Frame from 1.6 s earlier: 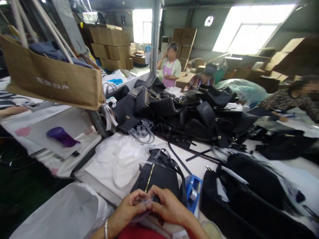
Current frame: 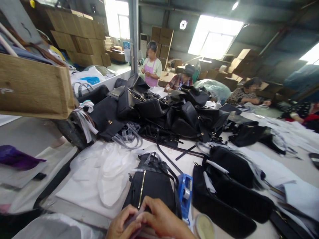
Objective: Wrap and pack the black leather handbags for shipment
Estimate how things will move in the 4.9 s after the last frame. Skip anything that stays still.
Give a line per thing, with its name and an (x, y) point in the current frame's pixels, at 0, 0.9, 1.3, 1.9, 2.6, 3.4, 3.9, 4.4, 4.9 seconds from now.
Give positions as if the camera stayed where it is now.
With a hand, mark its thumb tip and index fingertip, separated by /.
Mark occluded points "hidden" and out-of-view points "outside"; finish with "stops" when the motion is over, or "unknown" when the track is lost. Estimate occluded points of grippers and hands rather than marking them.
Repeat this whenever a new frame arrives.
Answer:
clear plastic strap sleeve: (136, 216) (134, 218) (119, 225) (125, 228) (125, 224) (120, 211) (117, 205) (127, 205) (138, 184)
left hand: (140, 220)/(140, 221) (132, 217)/(134, 225) (118, 218)/(117, 230) (125, 222)/(126, 232) (124, 222)/(124, 233) unknown
right hand: (141, 220)/(141, 215) (144, 220)/(143, 215) (150, 216)/(144, 209) outside/(135, 212) (147, 209)/(147, 208) (133, 205)/(136, 203) (141, 199)/(138, 194) (153, 187)/(153, 190) (145, 186)/(146, 184)

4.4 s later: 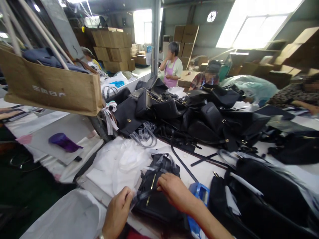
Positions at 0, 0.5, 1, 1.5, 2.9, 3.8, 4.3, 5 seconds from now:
clear plastic strap sleeve: (135, 199) (147, 182) (150, 176) (151, 172) (162, 162) (159, 161) (162, 161) (162, 159)
left hand: (133, 191)/(131, 202) (146, 180)/(144, 190) (149, 172)/(148, 179) (152, 170)/(150, 177) (161, 159)/(159, 163) (158, 157)/(156, 160) (161, 158)/(160, 161) (160, 157)/(159, 159)
right hand: (160, 188)/(160, 191) (152, 185)/(154, 183) (156, 177)/(157, 178) (163, 168)/(162, 168) (165, 163)/(164, 163) (166, 161)/(167, 162) (169, 161)/(169, 162) (168, 157)/(167, 157)

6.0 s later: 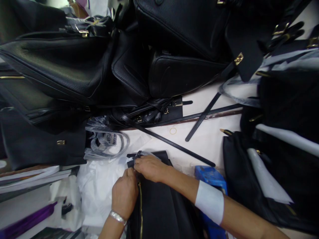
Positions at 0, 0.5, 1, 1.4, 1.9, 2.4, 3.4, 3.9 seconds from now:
clear plastic strap sleeve: (135, 169) (136, 167) (138, 165) (137, 164) (138, 162) (138, 161) (146, 161) (139, 187)
left hand: (130, 176)/(132, 178) (132, 174)/(133, 177) (134, 171)/(137, 173) (134, 172)/(137, 173) (139, 169)/(141, 172) (143, 167)/(146, 168) (148, 164)/(148, 166) (146, 165)/(149, 167)
right hand: (138, 170)/(139, 172) (141, 173)/(143, 174) (149, 166)/(151, 168) (148, 171)/(149, 172) (151, 165)/(151, 166) (151, 167)/(152, 168) (157, 163)/(156, 166) (148, 175)/(141, 164)

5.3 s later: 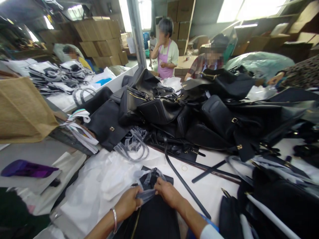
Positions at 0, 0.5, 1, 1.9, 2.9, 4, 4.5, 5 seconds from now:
clear plastic strap sleeve: (147, 195) (141, 173) (133, 147) (184, 138) (184, 135) (183, 129) stops

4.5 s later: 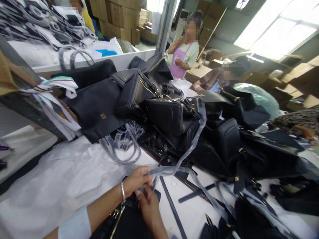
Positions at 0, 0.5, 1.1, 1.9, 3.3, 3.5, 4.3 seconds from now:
clear plastic strap sleeve: (192, 146) (191, 147) (192, 148) (191, 149) (189, 151) (189, 151) (188, 153)
left hand: (154, 177)/(156, 176) (153, 183)/(152, 191) (150, 167)/(149, 173) (145, 172)/(147, 166) (152, 191)/(150, 198) (150, 195)/(149, 199) (142, 197)/(144, 199)
right hand: (138, 189)/(136, 188) (157, 172)/(154, 175) (144, 188)/(142, 182) (159, 187)/(159, 185) (152, 202)/(151, 205) (161, 191)/(158, 189) (154, 192)/(152, 196)

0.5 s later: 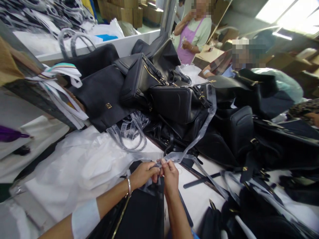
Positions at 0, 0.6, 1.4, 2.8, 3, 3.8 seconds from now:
clear plastic strap sleeve: (199, 136) (199, 137) (198, 138) (196, 141) (196, 140) (195, 143)
left hand: (159, 169)/(159, 176) (156, 155)/(156, 160) (152, 160)/(154, 154) (158, 177)/(156, 183) (157, 180)/(156, 183) (150, 181)/(151, 183)
right hand: (164, 159)/(160, 162) (151, 173)/(149, 168) (166, 173)/(165, 172) (159, 186)/(157, 188) (167, 177)/(164, 175) (161, 178)/(159, 181)

